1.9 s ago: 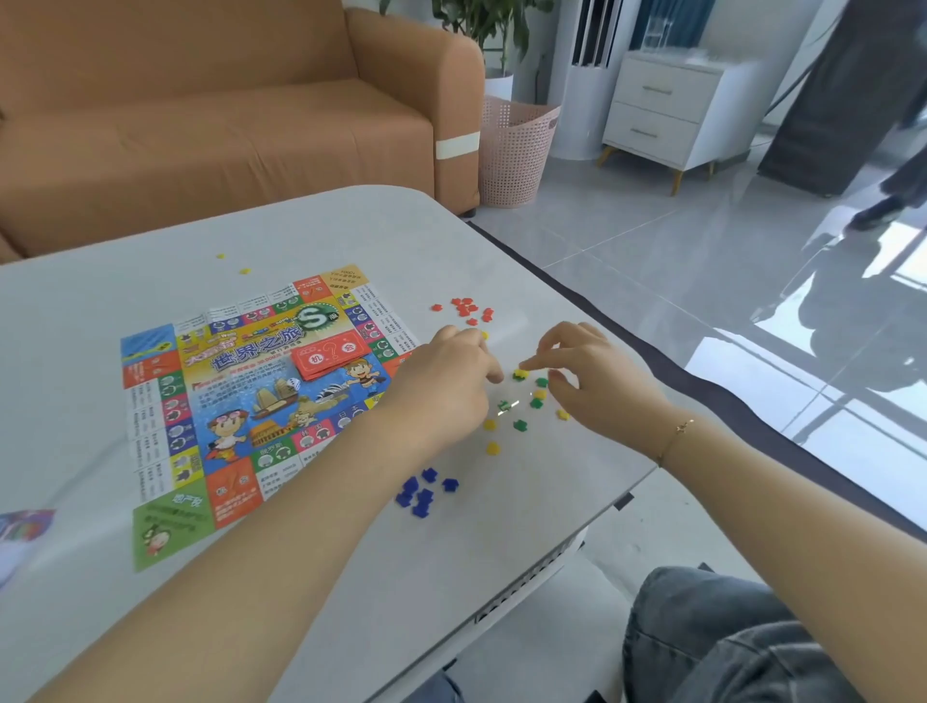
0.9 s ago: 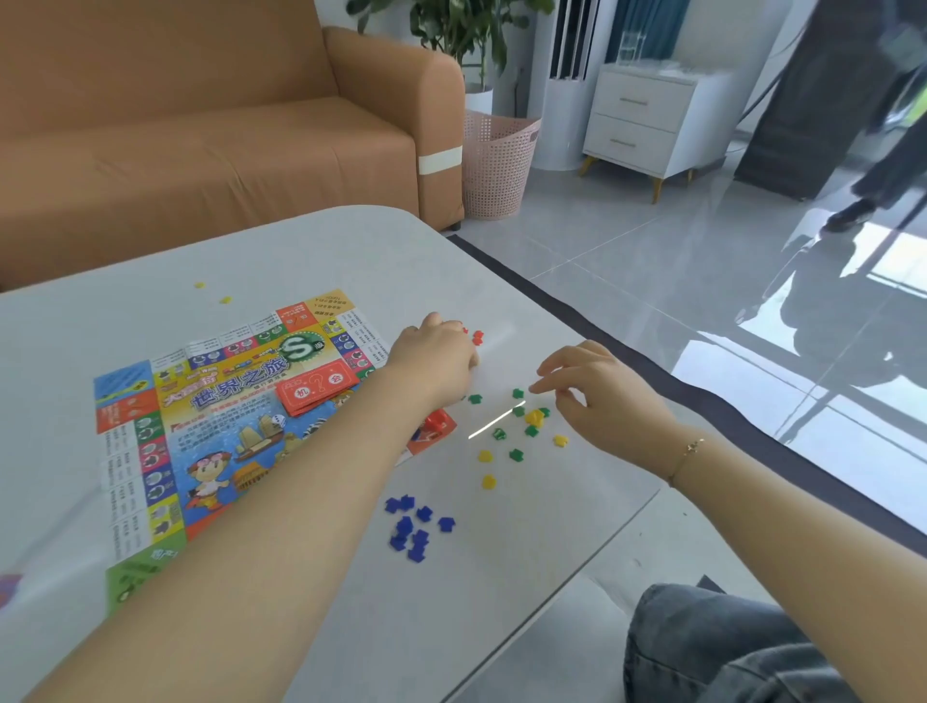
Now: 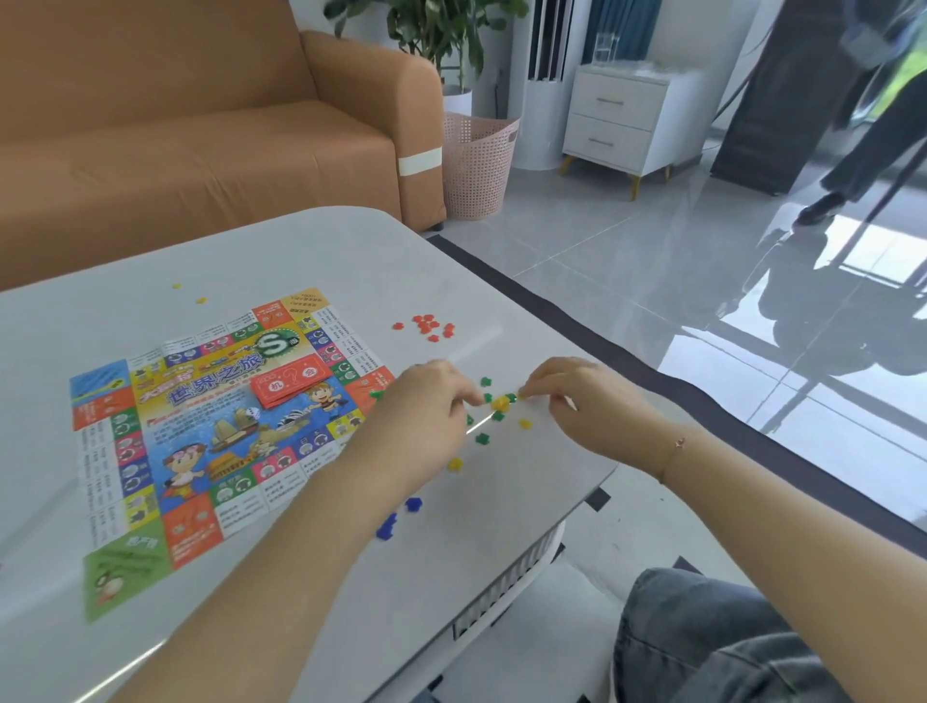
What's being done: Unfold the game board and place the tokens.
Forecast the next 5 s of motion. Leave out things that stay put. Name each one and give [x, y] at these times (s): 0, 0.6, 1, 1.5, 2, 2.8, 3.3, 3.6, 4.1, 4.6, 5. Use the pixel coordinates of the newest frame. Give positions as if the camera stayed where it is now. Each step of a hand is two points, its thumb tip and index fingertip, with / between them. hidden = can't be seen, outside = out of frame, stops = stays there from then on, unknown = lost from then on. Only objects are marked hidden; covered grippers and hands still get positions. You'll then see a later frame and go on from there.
yellow tokens: [501, 404] [514, 414] [523, 422] [525, 426] [524, 425] [517, 430] [518, 433] [494, 453] [495, 489] [537, 552] [540, 566]
green tokens: [492, 406] [478, 401] [468, 394] stops
left hand: [452, 390]/[485, 392] [446, 428]/[492, 401] [443, 434]/[489, 400] [451, 425]/[492, 383] [463, 497]/[464, 476] [519, 497]/[499, 422] [495, 461]/[510, 419] [562, 651]/[618, 646] [544, 531]/[579, 512] [538, 528]/[565, 513] [543, 524]/[564, 513]
right hand: [561, 390]/[520, 391] [553, 401]/[498, 399] [568, 408]/[512, 412] [582, 401]/[521, 403] [578, 416]/[522, 416] [578, 427]/[520, 425] [571, 424]/[515, 416] [537, 441]/[493, 432] [539, 500]/[490, 486] [578, 552]/[530, 547] [580, 541]/[537, 543]

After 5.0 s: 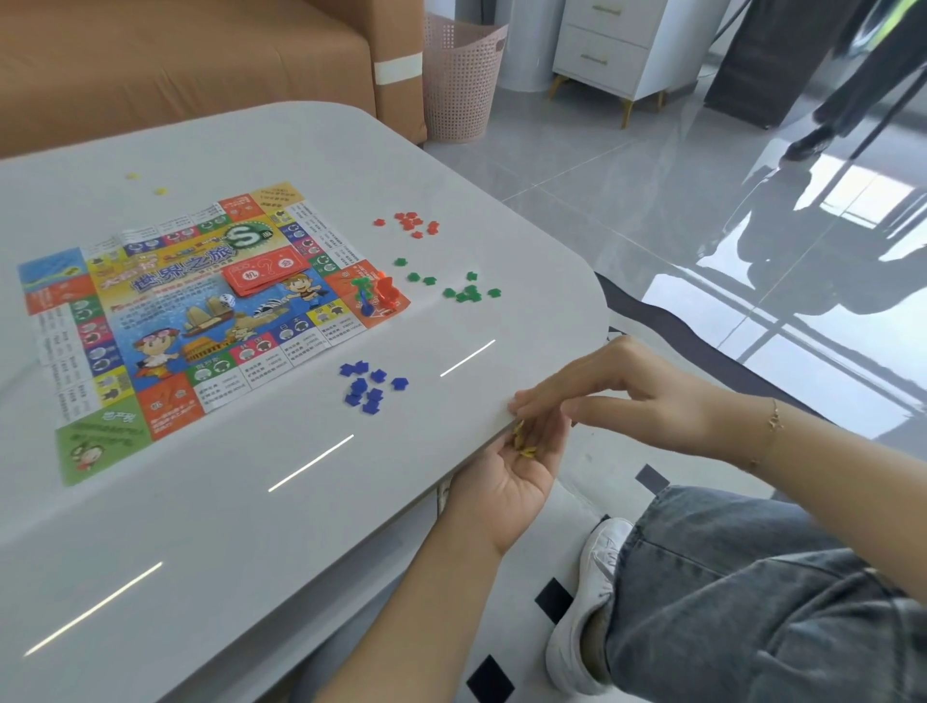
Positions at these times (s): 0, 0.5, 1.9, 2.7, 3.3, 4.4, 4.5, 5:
yellow tokens: [523, 444] [519, 448] hidden [153, 186] stops
left hand: [527, 406]/[547, 394] [533, 415]/[562, 411] [54, 117]/[53, 109] [122, 171]/[144, 162] [152, 213]/[144, 162] [211, 156]/[229, 154] [271, 187]/[296, 176] [340, 224]/[372, 212]
right hand: [565, 405]/[522, 411] [558, 374]/[528, 395] [159, 144]/[133, 155] [174, 183]/[172, 182] [192, 148]/[203, 165] [314, 163]/[292, 174] [377, 194]/[351, 206] [445, 239]/[401, 244]

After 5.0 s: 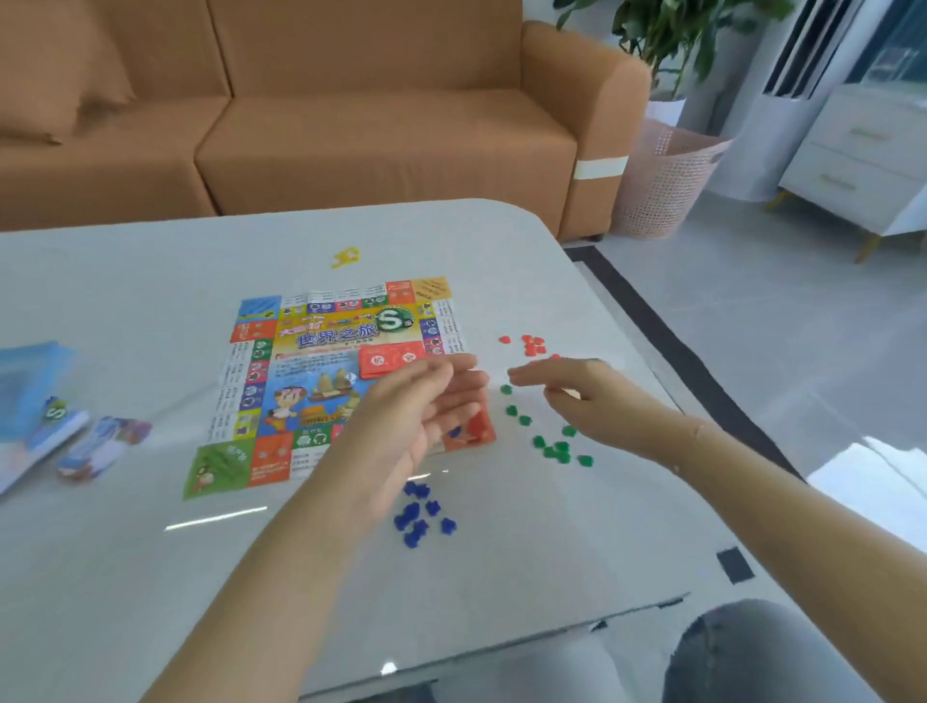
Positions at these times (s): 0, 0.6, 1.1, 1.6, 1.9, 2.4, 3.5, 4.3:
green tokens: [550, 442] [549, 450] [552, 450] [561, 487] [561, 487] [546, 588] [569, 637] [555, 656]
left hand: [445, 368]/[478, 366] [620, 602]/[669, 609] [588, 617]/[629, 615] [581, 615]/[617, 603] [580, 613]/[612, 600] [579, 601]/[607, 590] [572, 599]/[615, 587] [580, 617]/[585, 633]
right hand: [553, 388]/[510, 379] [566, 444]/[527, 452] [534, 416]/[507, 434] [538, 426]/[514, 454] [528, 439]/[507, 468] [534, 572]/[512, 603] [529, 587]/[514, 662] [522, 510]/[490, 567]

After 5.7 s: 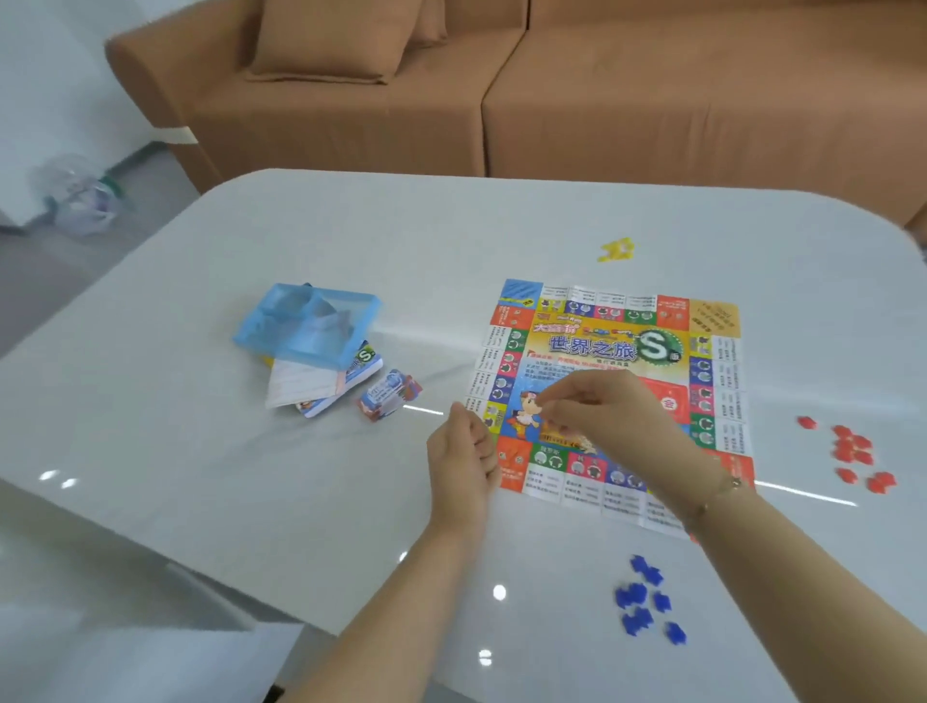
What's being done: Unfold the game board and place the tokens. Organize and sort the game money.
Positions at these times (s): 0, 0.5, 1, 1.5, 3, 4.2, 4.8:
green tokens: hidden [448, 365] hidden hidden [452, 348] [437, 349] [437, 349]
stack of game money: [388, 394] [388, 394] [388, 394] hidden hidden [408, 392] [413, 392]
left hand: [464, 407]/[463, 445] [440, 331]/[444, 329] [414, 318]/[436, 315] [463, 336]/[467, 344] [418, 342]/[441, 332] [404, 406]/[406, 385] [391, 449]/[403, 412]
right hand: [547, 407]/[531, 407] [562, 416]/[552, 453] [449, 356]/[432, 352] [486, 368]/[468, 358] [482, 356]/[469, 350] [454, 312]/[432, 310] [476, 310]/[444, 314]

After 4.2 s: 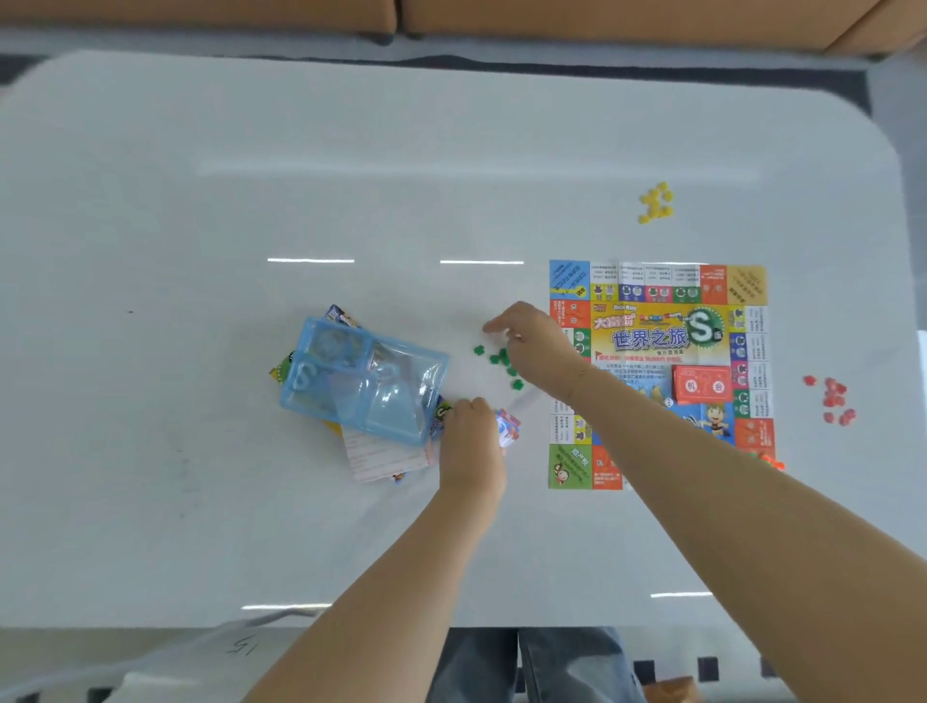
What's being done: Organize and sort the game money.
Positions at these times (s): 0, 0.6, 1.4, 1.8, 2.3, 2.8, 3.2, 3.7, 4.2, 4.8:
stack of game money: [501, 428] [509, 429] outside hidden hidden hidden hidden hidden hidden hidden
left hand: [492, 433]/[483, 408] [501, 480]/[502, 446] outside unknown
right hand: [526, 337]/[488, 324] [555, 338]/[509, 334] outside unknown

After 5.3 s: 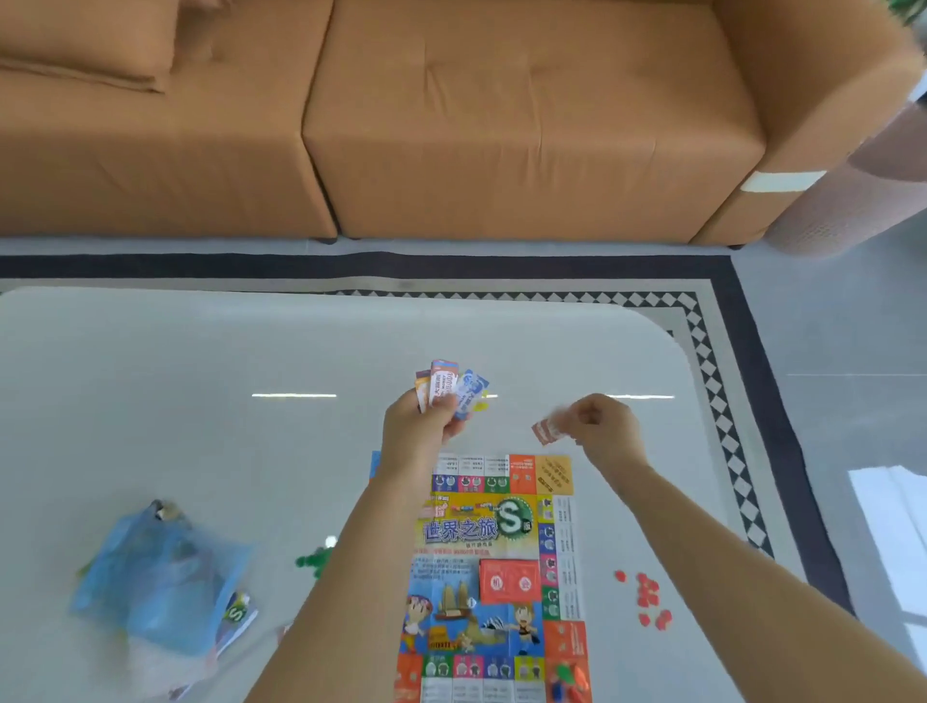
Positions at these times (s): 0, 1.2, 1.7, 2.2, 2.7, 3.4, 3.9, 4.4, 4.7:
stack of game money: [449, 388] [445, 520] hidden hidden hidden hidden hidden hidden hidden
brown game banknote: [552, 426] [521, 396] [521, 396] [521, 396] [521, 396] [521, 396] [521, 396] [521, 396] hidden
left hand: [450, 397]/[456, 387] [468, 550]/[488, 522] unknown
right hand: [555, 415]/[569, 420] [468, 490]/[497, 514] unknown

